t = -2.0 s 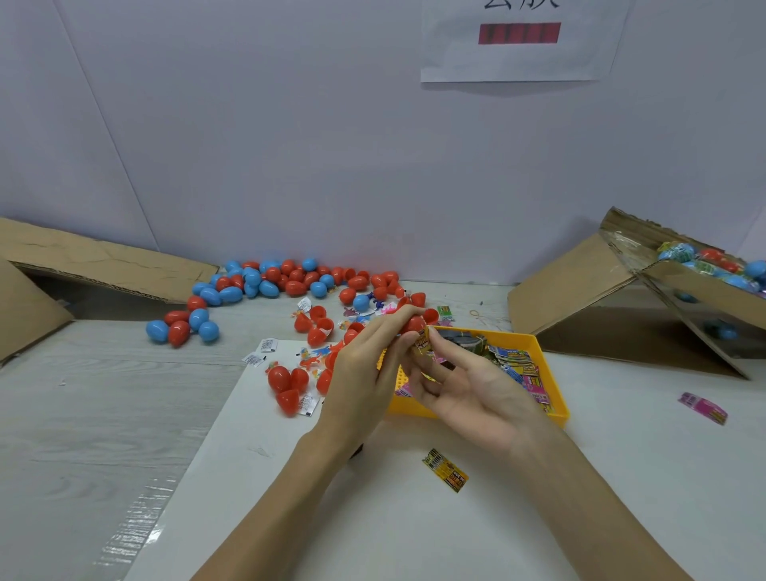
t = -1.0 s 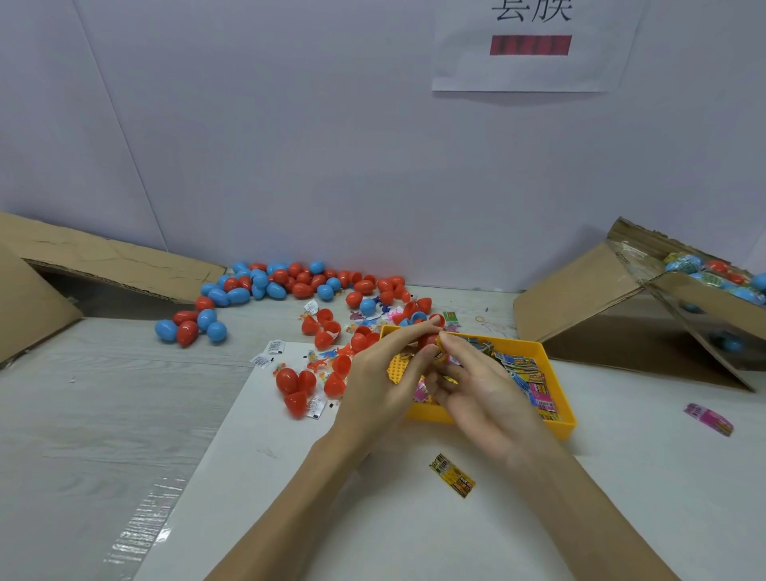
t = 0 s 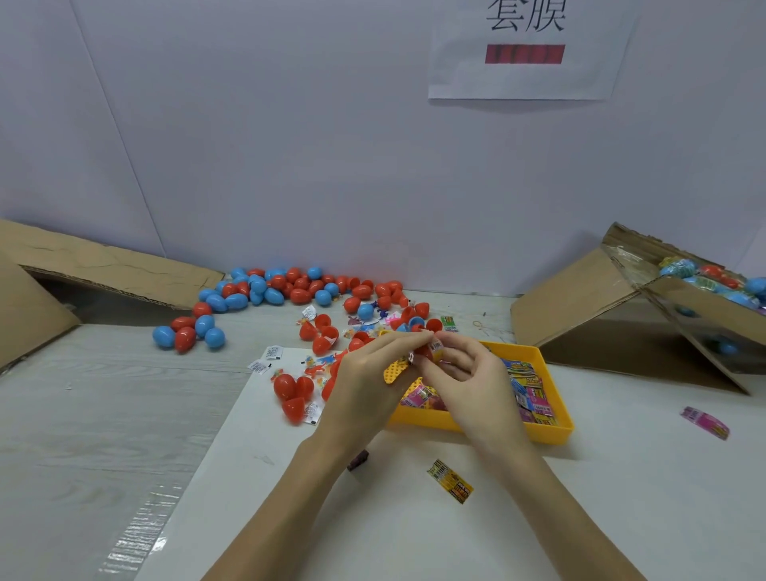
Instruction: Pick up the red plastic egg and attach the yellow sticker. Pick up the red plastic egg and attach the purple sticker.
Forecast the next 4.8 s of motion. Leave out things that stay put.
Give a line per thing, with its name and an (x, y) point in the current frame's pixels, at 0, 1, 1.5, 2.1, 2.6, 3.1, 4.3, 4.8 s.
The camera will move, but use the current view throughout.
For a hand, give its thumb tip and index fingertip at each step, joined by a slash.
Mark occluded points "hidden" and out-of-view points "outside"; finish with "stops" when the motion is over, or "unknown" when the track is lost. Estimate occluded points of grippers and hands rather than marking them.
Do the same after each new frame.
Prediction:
yellow sticker sleeve: (436, 349) (441, 342) (435, 337) (426, 354) (425, 360) (422, 359) (424, 359) (422, 365)
left hand: (421, 366)/(426, 329) (424, 363)/(428, 330) (409, 345)/(418, 327) (405, 361)/(410, 346) (407, 365)/(411, 354) (405, 364)/(406, 355) (404, 364)/(408, 352) (421, 353)/(418, 345)
right hand: (417, 354)/(431, 330) (424, 350)/(441, 328) (424, 350)/(435, 321) (416, 368)/(425, 333) (414, 373)/(425, 339) (409, 374)/(424, 348) (414, 376)/(425, 342) (409, 378)/(417, 336)

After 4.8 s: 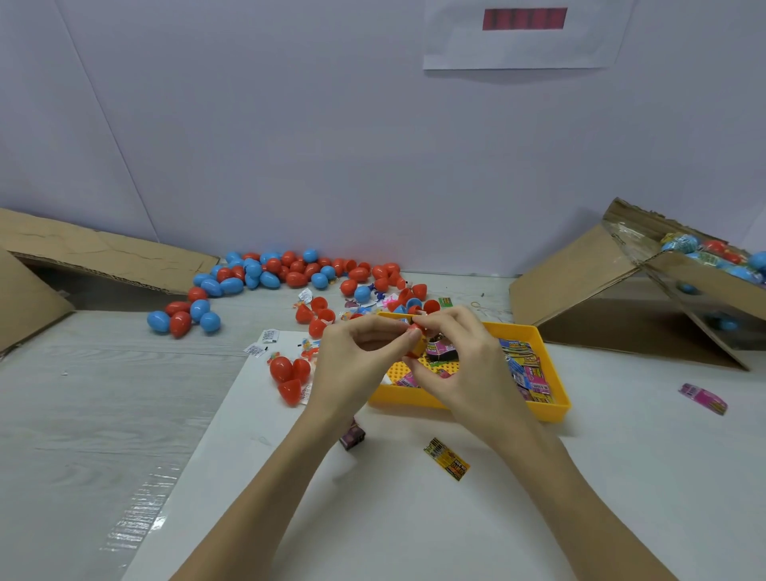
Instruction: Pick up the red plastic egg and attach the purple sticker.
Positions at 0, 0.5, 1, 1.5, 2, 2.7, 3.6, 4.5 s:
red plastic egg: (415, 340) (415, 345) (408, 323) (418, 331) (416, 335) (415, 339) (379, 323) (381, 331)
yellow sticker sleeve: (418, 345) (418, 347) (408, 320) (433, 329) (428, 330) (429, 331) hidden hidden
left hand: (417, 333)/(413, 325) (414, 330)/(412, 319) (416, 328)/(404, 301) (430, 348)/(420, 305) (428, 348)/(423, 308) (431, 349)/(424, 312) (394, 330)/(389, 299) (399, 328)/(408, 318)
right hand: (405, 358)/(413, 316) (404, 362)/(413, 324) (422, 337)/(413, 306) (443, 314)/(436, 314) (433, 319)/(431, 320) (439, 319)/(428, 332) (395, 369)/(398, 385) (426, 340)/(419, 328)

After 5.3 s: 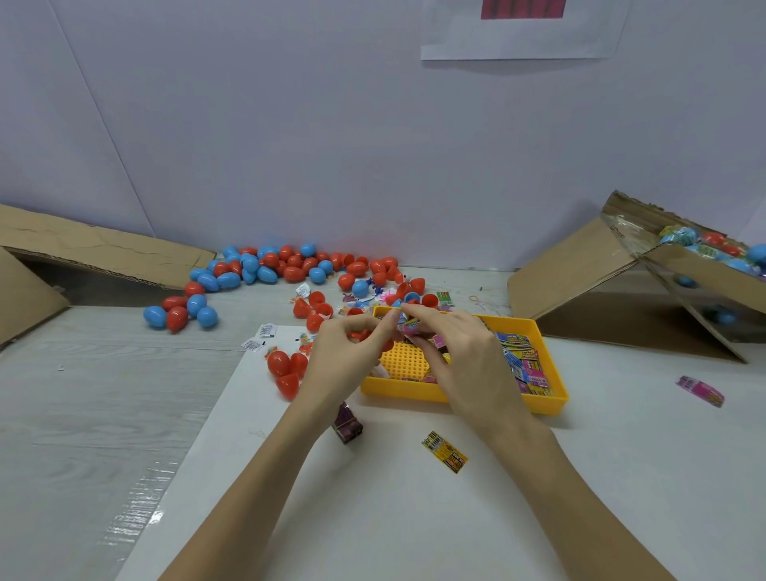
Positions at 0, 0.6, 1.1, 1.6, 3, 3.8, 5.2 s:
red plastic egg: (373, 338) (377, 331) (376, 332) (395, 319) (413, 325) (411, 314) (418, 326)
pink-purple sticker sleeve: (408, 323) (415, 346) (418, 347) (433, 337) (426, 327) (425, 314) (419, 330)
left hand: (398, 306)/(406, 330) (409, 328)/(408, 325) (407, 328)/(407, 329) (400, 319)/(414, 292) (415, 333)/(410, 308) (410, 324)/(410, 293) (404, 320)/(413, 295)
right hand: (415, 338)/(407, 299) (417, 325)/(412, 305) (434, 320)/(418, 332) (437, 322)/(435, 331) (433, 325)/(429, 316) (429, 317)/(432, 303) (420, 312)/(396, 325)

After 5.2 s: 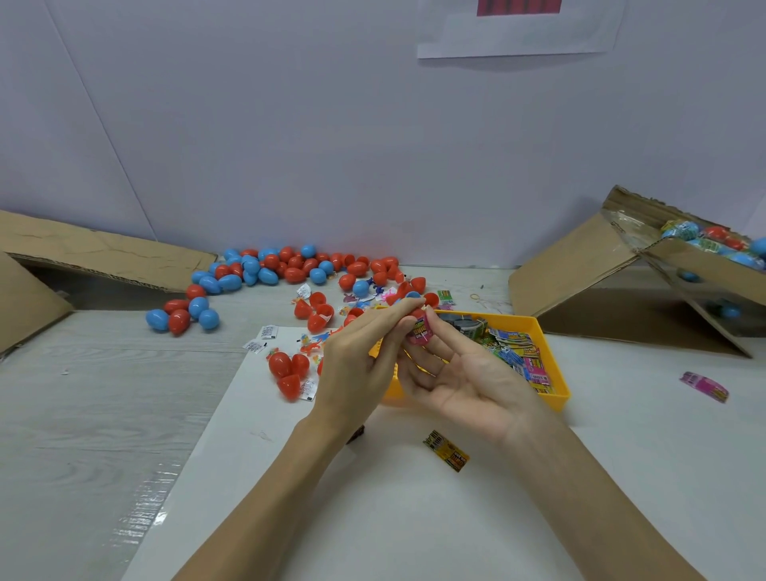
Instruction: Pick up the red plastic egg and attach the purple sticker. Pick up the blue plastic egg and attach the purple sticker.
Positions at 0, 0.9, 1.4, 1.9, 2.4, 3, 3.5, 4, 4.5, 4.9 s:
red plastic egg: (418, 326) (414, 328) (538, 281) (677, 228) stops
pink-purple sticker sleeve: (419, 329) (422, 323) (502, 293) (586, 261) (676, 228) stops
blue plastic egg: (208, 320) (208, 320) (208, 320) (208, 320) (208, 320) (317, 326) (425, 332) (428, 326) (416, 324) (410, 327)
left hand: (404, 319)/(412, 295) (414, 343)/(422, 306) (414, 345)/(424, 313) (402, 343)/(401, 333) (399, 343)/(396, 324) (222, 321)/(222, 317) (429, 343)/(431, 311) (432, 345)/(434, 306) (418, 333)/(420, 306) (406, 329)/(409, 310)
right hand: (419, 311)/(396, 325) (412, 319)/(415, 314) (415, 332)/(417, 322) (588, 205)/(567, 219) (447, 312)/(428, 313) (441, 314)/(424, 317) (432, 317)/(420, 312) (436, 306)/(425, 310) (437, 310)/(426, 313) (501, 331)/(500, 319)

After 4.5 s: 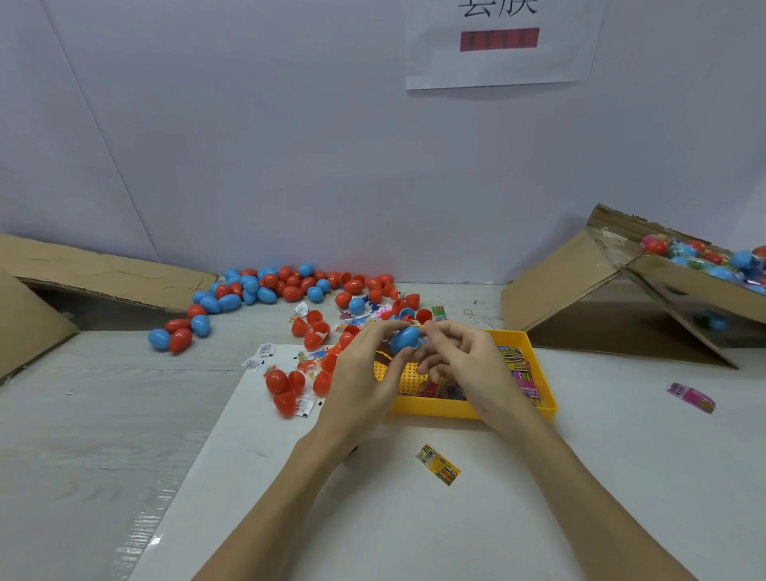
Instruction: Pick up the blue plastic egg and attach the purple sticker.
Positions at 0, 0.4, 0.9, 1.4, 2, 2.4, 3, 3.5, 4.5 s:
blue plastic egg: (406, 340) (400, 344) (402, 348) (407, 343) (397, 342) (386, 333) (409, 345) stops
blue sticker sleeve: hidden hidden hidden (436, 343) (424, 350) (415, 351) (440, 341) (430, 340) (427, 333)
left hand: (409, 349)/(410, 323) (397, 345)/(400, 327) (401, 352)/(403, 330) (437, 357)/(431, 356) (426, 356)/(418, 352) (406, 354)/(402, 349) (419, 351)/(417, 318) (418, 350)/(415, 327) (416, 345)/(407, 317)
right hand: (426, 326)/(416, 330) (491, 346)/(489, 334) (481, 346)/(481, 348) (440, 328)/(435, 327) (436, 335)/(425, 326) (421, 351)/(410, 336) (445, 324)/(442, 336) (433, 334)/(431, 329) (429, 329)/(424, 317)

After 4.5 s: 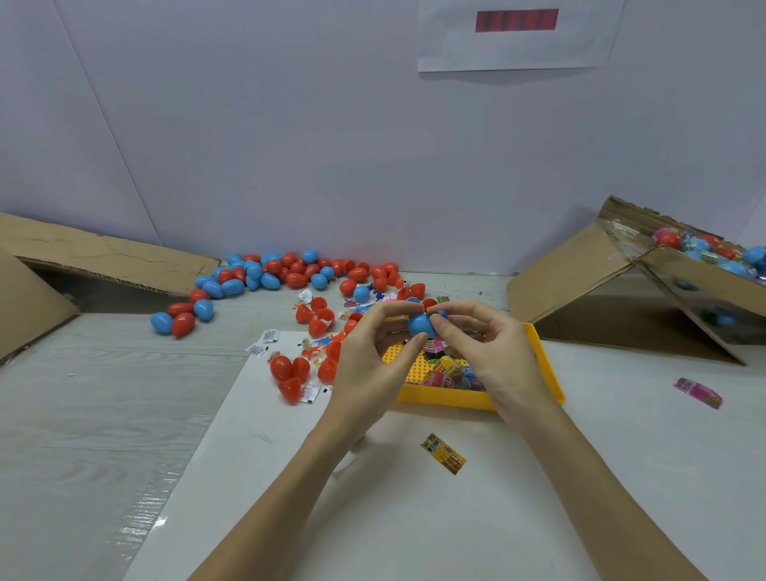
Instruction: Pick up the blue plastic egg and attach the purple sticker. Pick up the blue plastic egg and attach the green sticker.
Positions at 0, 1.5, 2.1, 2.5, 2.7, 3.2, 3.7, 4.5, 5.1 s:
blue plastic egg: (423, 326) (424, 331) (411, 322) (406, 334) (417, 337) (423, 340) (403, 334) (416, 327) (549, 229)
blue sticker sleeve: (437, 321) (427, 331) (415, 322) (408, 334) (420, 337) (425, 340) (406, 334) (420, 328) (549, 229)
left hand: (425, 334)/(417, 305) (409, 326)/(423, 303) (409, 322)/(410, 299) (418, 347)/(418, 312) (419, 353)/(424, 322) (413, 357)/(421, 322) (411, 343)/(412, 303) (412, 331)/(413, 305) (395, 349)/(393, 332)
right hand: (439, 317)/(434, 305) (430, 312)/(412, 326) (429, 322)/(411, 318) (413, 326)/(410, 325) (404, 337)/(417, 325) (405, 338)/(425, 333) (410, 325)/(414, 322) (431, 317)/(426, 312) (558, 233)/(544, 233)

